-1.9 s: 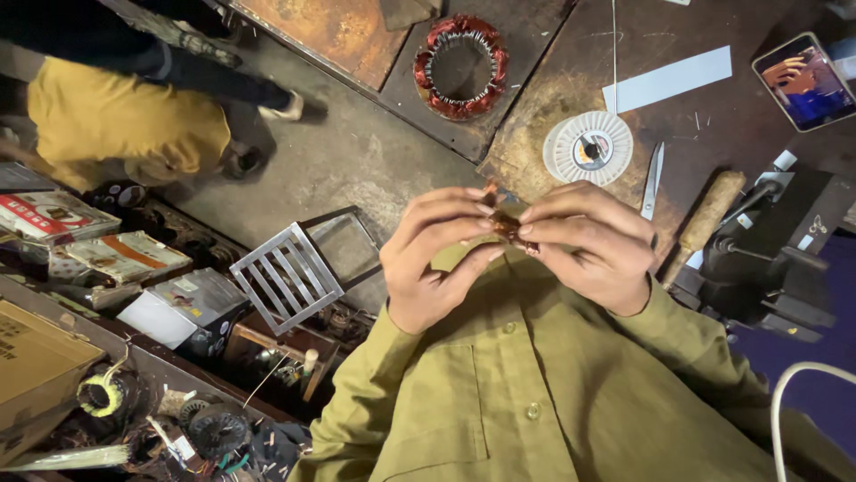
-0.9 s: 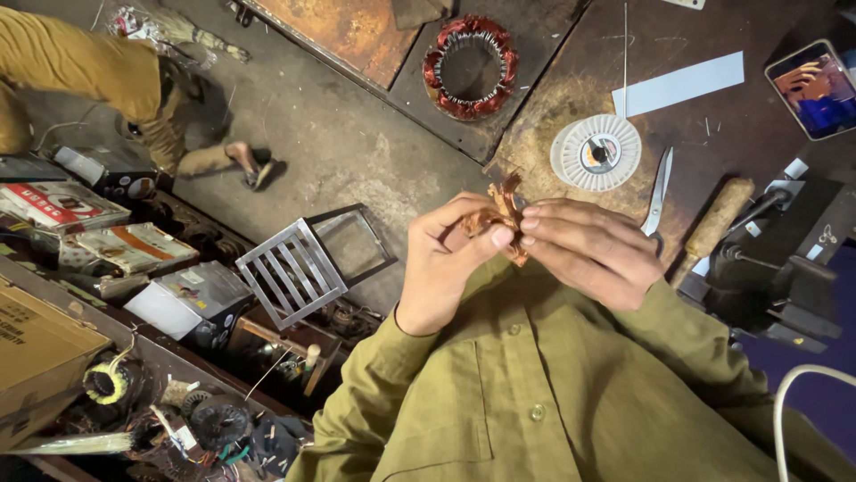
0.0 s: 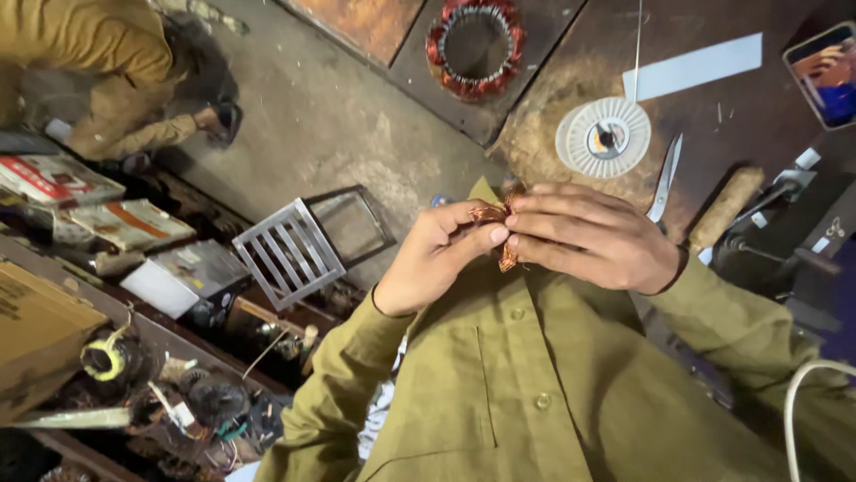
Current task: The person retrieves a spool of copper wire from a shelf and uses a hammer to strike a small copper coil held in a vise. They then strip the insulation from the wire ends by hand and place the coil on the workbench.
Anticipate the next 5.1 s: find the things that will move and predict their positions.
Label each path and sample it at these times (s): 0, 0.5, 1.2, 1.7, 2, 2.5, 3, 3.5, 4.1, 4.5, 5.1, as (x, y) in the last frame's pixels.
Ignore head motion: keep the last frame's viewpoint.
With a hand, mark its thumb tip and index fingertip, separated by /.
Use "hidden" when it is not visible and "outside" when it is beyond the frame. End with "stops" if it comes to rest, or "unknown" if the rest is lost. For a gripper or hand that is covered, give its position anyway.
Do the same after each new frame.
small copper wire bundle: (503, 225) (507, 248) (509, 245) (530, 218) (530, 209) (525, 177) (532, 170) (534, 149) (572, 161) (570, 141) (549, 151)
left hand: (498, 231)/(506, 234) (505, 257)/(518, 254) (516, 253)/(526, 249) (541, 229)/(537, 229) (538, 218)/(539, 218) (514, 196)/(522, 175) (516, 184)/(517, 162) (512, 157)/(505, 144) (553, 179)/(546, 159) (534, 171)/(526, 147) (537, 169)/(542, 157)
right hand: (542, 254)/(518, 235) (539, 279)/(521, 258) (534, 277)/(525, 258) (549, 260)/(557, 235) (548, 253)/(555, 225) (565, 189)/(548, 158) (530, 192)/(544, 162) (542, 158)/(556, 146) (567, 168)/(587, 153) (561, 151)/(570, 129) (547, 150)/(555, 132)

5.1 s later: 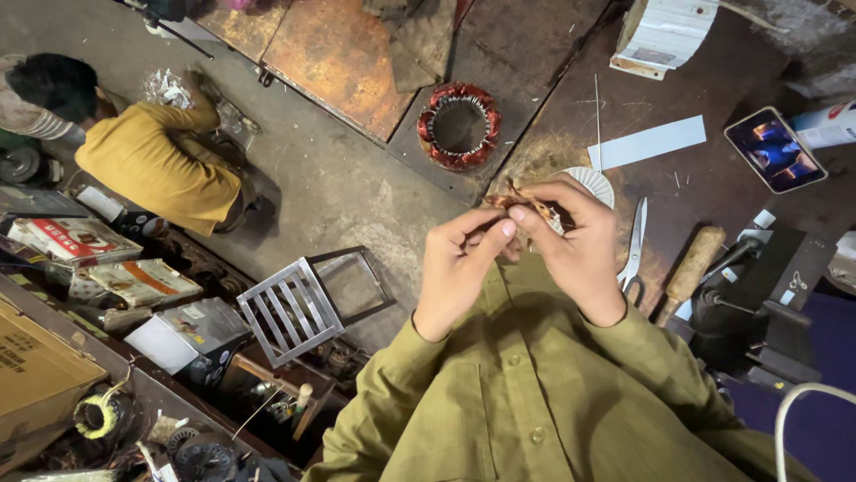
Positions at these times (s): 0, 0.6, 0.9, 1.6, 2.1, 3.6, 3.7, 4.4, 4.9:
small copper wire bundle: (519, 210) (513, 230) (508, 248) (452, 195) (428, 223) (387, 75) (381, 75) (400, 102) (402, 105)
curved copper wire scrap: hidden hidden hidden hidden hidden (440, 150) (450, 157) (507, 151) (579, 108)
left hand: (510, 225)/(515, 216) (502, 232)/(514, 239) (499, 251)/(513, 254) (456, 210)/(457, 212) (433, 239)/(443, 244) (394, 89)/(404, 84) (391, 90)/(399, 84) (406, 113)/(415, 116) (408, 112)/(419, 115)
right hand: (517, 210)/(523, 194) (520, 230)/(516, 210) (522, 248)/(510, 225) (456, 206)/(469, 194) (438, 226)/(442, 211) (456, 126)/(439, 129) (481, 124)/(449, 131) (538, 119)/(494, 122) (559, 105)/(575, 96)

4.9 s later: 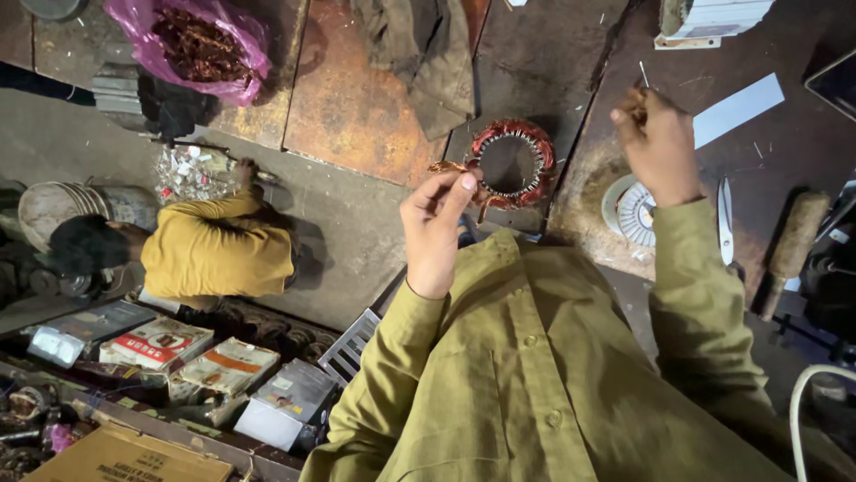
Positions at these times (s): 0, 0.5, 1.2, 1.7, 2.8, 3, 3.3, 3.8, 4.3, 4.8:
small copper wire bundle: (457, 173) (503, 185) (504, 204) (515, 205) (551, 225) (547, 229) (580, 235) (603, 257) (595, 222) (702, 276)
curved copper wire scrap: (634, 104) (595, 122) stops
short copper wire scrap: hidden hidden (461, 133) (392, 98) (384, 80) stops
wooden mallet: (794, 244) (794, 244) (794, 244) (794, 244) (794, 244) (794, 244) (794, 244) (794, 244) (757, 239) (732, 246)
left hand: (467, 180)/(476, 176) (496, 172)/(509, 173) (467, 135)/(481, 131) (401, 96)/(392, 87) (544, 201)/(541, 197) (539, 203)/(547, 208) (560, 239)/(569, 204) (587, 255)/(575, 281) (580, 234)/(585, 256) (682, 274)/(674, 286)
right hand: (613, 109)/(627, 93) (527, 192)/(529, 181) (515, 207)/(510, 209) (526, 205)/(514, 213) (566, 231)/(571, 229) (572, 236)/(577, 235) (598, 237)/(594, 235) (632, 259)/(639, 262) (712, 272)/(748, 278) (704, 278)/(723, 287)

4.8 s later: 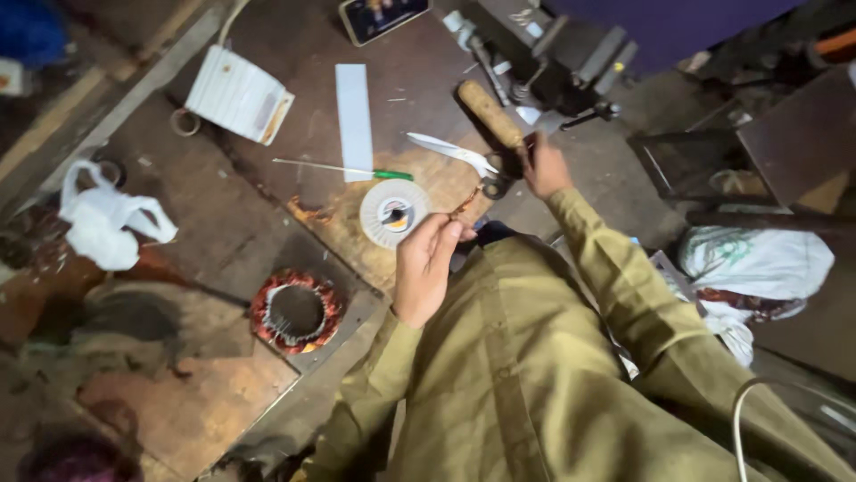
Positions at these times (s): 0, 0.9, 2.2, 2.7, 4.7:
small copper wire bundle: (464, 206) (553, 116) (580, 100) (584, 94) (571, 98)
wooden mallet: (495, 118) (626, 45) (670, 15) (760, 8) (607, 83)
left hand: (452, 224)/(465, 229) (549, 123)/(558, 134) (582, 114)/(578, 115) (580, 114)/(575, 119) (579, 112)/(566, 115)
right hand: (515, 148)/(532, 134) (656, 101)/(662, 91) (698, 89)/(722, 86) (719, 97)/(721, 90) (696, 166)/(713, 166)

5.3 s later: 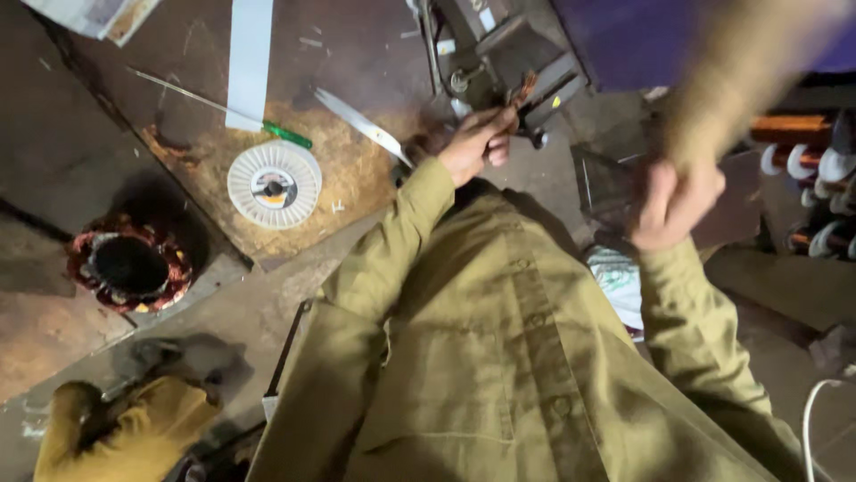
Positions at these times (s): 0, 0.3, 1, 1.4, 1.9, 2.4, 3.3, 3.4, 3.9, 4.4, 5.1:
small copper wire bundle: (522, 94) (519, 100) (517, 105) (530, 101) (522, 100) (521, 109) (512, 106) (520, 95) (515, 100) (402, 187) (336, 260)
wooden mallet: (736, 74) (600, 61) (578, 76) (601, 77) (688, 52) (653, 125) (545, 90) (591, 62) (643, 44) (403, 104) (410, 144)
left hand: (508, 114)/(510, 133) (505, 113)/(511, 132) (510, 126)/(507, 115) (518, 119)/(510, 126) (507, 119)/(509, 141) (495, 110)/(501, 134) (507, 114)/(510, 136) (508, 116)/(508, 135) (509, 126)/(496, 123) (406, 210)/(404, 201) (231, 324)/(228, 326)
right hand: (630, 157)/(631, 153) (605, 152)/(609, 153) (590, 145)/(603, 150) (593, 141)/(601, 144) (639, 116)/(632, 123) (611, 168)/(607, 154) (583, 142)/(589, 147) (589, 126)/(589, 141) (614, 120)/(608, 123) (440, 143)/(448, 125) (472, 301)/(479, 298)

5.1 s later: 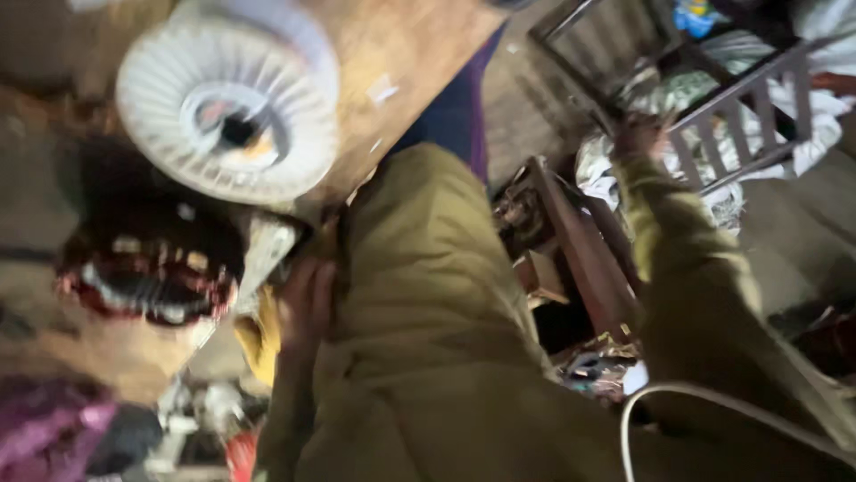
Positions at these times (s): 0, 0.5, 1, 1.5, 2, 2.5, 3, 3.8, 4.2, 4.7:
small copper wire bundle: (420, 157) (388, 220) (384, 216) (420, 177) (478, 112) (546, 121) (565, 154) (557, 142) stops
dark slatted metal stool: (702, 100) (662, 97) (689, 89) (661, 80) (481, 107) hidden hidden hidden hidden hidden
left hand: (326, 261)/(324, 261) (400, 247)/(396, 250) (392, 231)/(403, 241) (428, 187)/(441, 190) (497, 133)/(500, 132) (561, 134)/(549, 135) (583, 161)/(589, 135) (580, 153)/(582, 132) stops
right hand: (616, 122)/(626, 113) (527, 15)/outside (612, 146)/(623, 138) (607, 109)/(618, 106) outside (576, 117)/(556, 73) (578, 158)/(577, 144) (568, 151)/(575, 126) (566, 158)/(573, 138) (566, 157)/(567, 134)

